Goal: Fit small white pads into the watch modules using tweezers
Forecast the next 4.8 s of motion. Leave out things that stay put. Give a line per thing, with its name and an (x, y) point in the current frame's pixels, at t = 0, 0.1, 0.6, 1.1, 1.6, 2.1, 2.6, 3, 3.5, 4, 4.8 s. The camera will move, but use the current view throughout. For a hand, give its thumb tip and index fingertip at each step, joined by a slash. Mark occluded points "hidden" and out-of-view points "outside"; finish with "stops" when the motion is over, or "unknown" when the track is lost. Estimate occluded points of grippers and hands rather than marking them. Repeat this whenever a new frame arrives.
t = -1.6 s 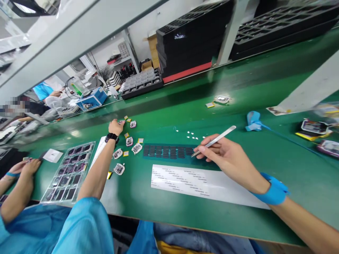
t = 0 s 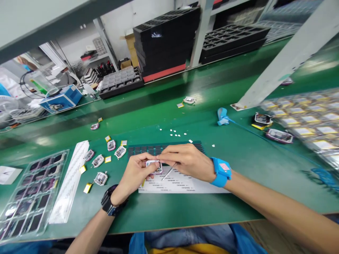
metal tweezers: (169, 171) (169, 176) (176, 136) (176, 166) (173, 175) (170, 166) (174, 149) (172, 153) (169, 167) (214, 140) (207, 154)
purple watch module with yellow battery: (154, 167) (154, 167) (156, 162) (156, 164) (156, 165) (156, 162) (156, 164) (155, 167) (159, 165) (165, 166) (172, 172)
left hand: (164, 165)/(159, 162) (164, 165)/(160, 162) (162, 158)/(159, 157) (163, 160)/(163, 159) (163, 162)/(164, 158) (163, 160)/(161, 157) (160, 161)/(161, 160) (162, 163)/(162, 164) (162, 161)/(164, 158) (166, 161)/(164, 155) (179, 173)/(173, 166)
right hand: (163, 159)/(154, 161) (164, 160)/(155, 161) (176, 136)/(171, 139) (167, 156)/(162, 160) (171, 156)/(161, 161) (165, 156)/(159, 161) (160, 159)/(161, 161) (163, 162)/(164, 166) (163, 159)/(162, 164) (197, 135)/(194, 162) (188, 165)/(194, 165)

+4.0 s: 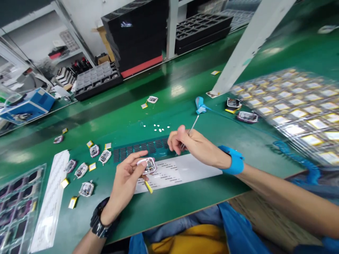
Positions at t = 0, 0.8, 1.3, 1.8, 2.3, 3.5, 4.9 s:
metal tweezers: (191, 131) (189, 145) (188, 135) (173, 143) (172, 149) (165, 140) (166, 149)
purple watch module with yellow battery: (147, 166) (157, 169) (142, 162) (135, 159) (136, 161) (135, 154) (146, 164)
left hand: (150, 160)/(149, 153) (165, 169)/(160, 162) (144, 162)/(144, 159) (137, 155)/(134, 148) (139, 159)/(135, 150) (141, 152)/(135, 148) (147, 157)/(153, 150)
right hand: (174, 129)/(177, 155) (172, 159)/(178, 157) (172, 150)/(178, 145) (149, 152)/(158, 149) (147, 157)/(155, 157) (149, 148)/(155, 149) (152, 162)/(155, 163)

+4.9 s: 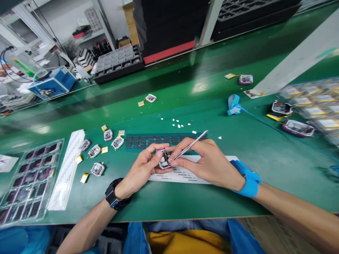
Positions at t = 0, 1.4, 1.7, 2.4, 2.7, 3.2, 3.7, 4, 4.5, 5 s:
metal tweezers: (189, 147) (198, 150) (204, 150) (212, 139) (206, 126) (198, 129) (192, 117) (173, 143) (177, 152) (174, 171)
purple watch module with yellow battery: (164, 159) (164, 158) (163, 158) (155, 147) (111, 102) (102, 109) stops
white watch module with yellow battery: (151, 98) (151, 98) (151, 98) (151, 98) (151, 98) (138, 99) (138, 107) (160, 153) (160, 157) (162, 159)
left hand: (165, 151)/(171, 146) (171, 166)/(170, 146) (172, 172)/(169, 147) (161, 152)/(158, 133) (116, 108)/(112, 99) (138, 108)/(138, 97) (145, 113)/(137, 107) (161, 144)/(158, 136) (167, 156)/(163, 146) (172, 161)/(167, 146)
right hand: (170, 158)/(173, 159) (174, 163)/(175, 162) (175, 165)/(178, 162) (180, 146)/(185, 145) (182, 132)/(184, 134) (178, 136)/(180, 140) (186, 123)/(177, 128) (165, 137)/(159, 143) (169, 145)/(162, 150) (173, 151)/(164, 153)

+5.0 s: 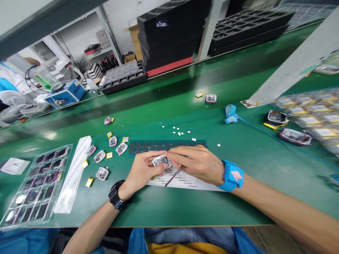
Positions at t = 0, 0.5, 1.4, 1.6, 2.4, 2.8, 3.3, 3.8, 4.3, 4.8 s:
metal tweezers: (174, 176) (183, 141) (176, 165) (175, 166) (182, 137) (178, 165) (176, 162) (177, 157) (178, 150) (180, 147)
left hand: (172, 166)/(168, 153) (171, 160)/(166, 151) (171, 161)/(166, 153) (170, 162)/(168, 154) (167, 155)/(167, 150) (171, 162)/(171, 151) (167, 160)/(168, 149) (165, 157)/(165, 153) (165, 159)/(168, 158) (168, 161)/(169, 161)
right hand: (173, 157)/(165, 159) (175, 141)/(171, 143) (170, 152)/(165, 154) (169, 152)/(164, 155) (185, 133)/(179, 136) (177, 151)/(166, 157) (168, 153)/(163, 157) (163, 153)/(162, 155) (166, 158)/(165, 162) (168, 160)/(168, 164)

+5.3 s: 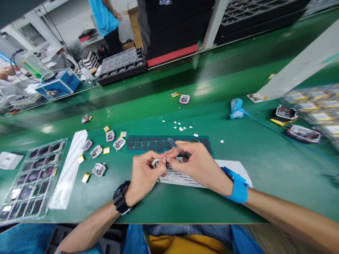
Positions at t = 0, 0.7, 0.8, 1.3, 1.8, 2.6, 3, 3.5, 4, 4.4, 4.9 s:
metal tweezers: (178, 149) (175, 154) (172, 162) (170, 164) (173, 165) (180, 160) (177, 159) (177, 165) (182, 155) (177, 162) (227, 135)
white watch module with yellow battery: (160, 163) (162, 159) (162, 156) (163, 155) (166, 156) (163, 163) (160, 166) (162, 164) (165, 164) (164, 166) (165, 154)
left hand: (167, 159)/(168, 160) (165, 152)/(166, 150) (165, 152)/(165, 149) (167, 154)/(166, 150) (170, 158)/(167, 149) (168, 158)/(166, 157) (167, 164)/(165, 167) (162, 157)/(167, 156) (168, 161)/(169, 160) (169, 164)/(169, 164) (171, 156)/(166, 145)
right hand: (169, 157)/(168, 162) (170, 154)/(166, 157) (170, 154)/(165, 158) (174, 152)/(167, 157) (172, 155)/(173, 159) (171, 155)/(167, 159) (169, 160)/(175, 167) (169, 158)/(167, 161) (169, 157)/(170, 163) (173, 159)/(170, 164) (211, 126)/(199, 154)

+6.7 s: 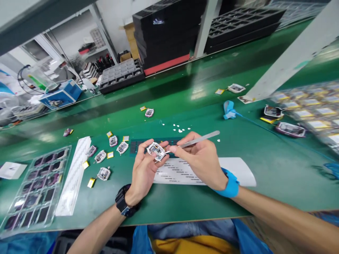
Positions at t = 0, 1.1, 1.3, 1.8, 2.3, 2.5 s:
metal tweezers: (194, 142) (199, 144) (199, 135) (193, 135) (189, 134) (199, 129)
left hand: (158, 151)/(152, 141) (163, 154)/(152, 145) (161, 152)/(150, 144) (162, 149)/(153, 142) (161, 149)/(154, 143) (164, 148)/(160, 142)
right hand: (168, 147)/(178, 147) (171, 147)/(179, 149) (174, 141)/(181, 141) (176, 143)/(181, 147) (179, 144)/(186, 142) (180, 142)/(187, 140)

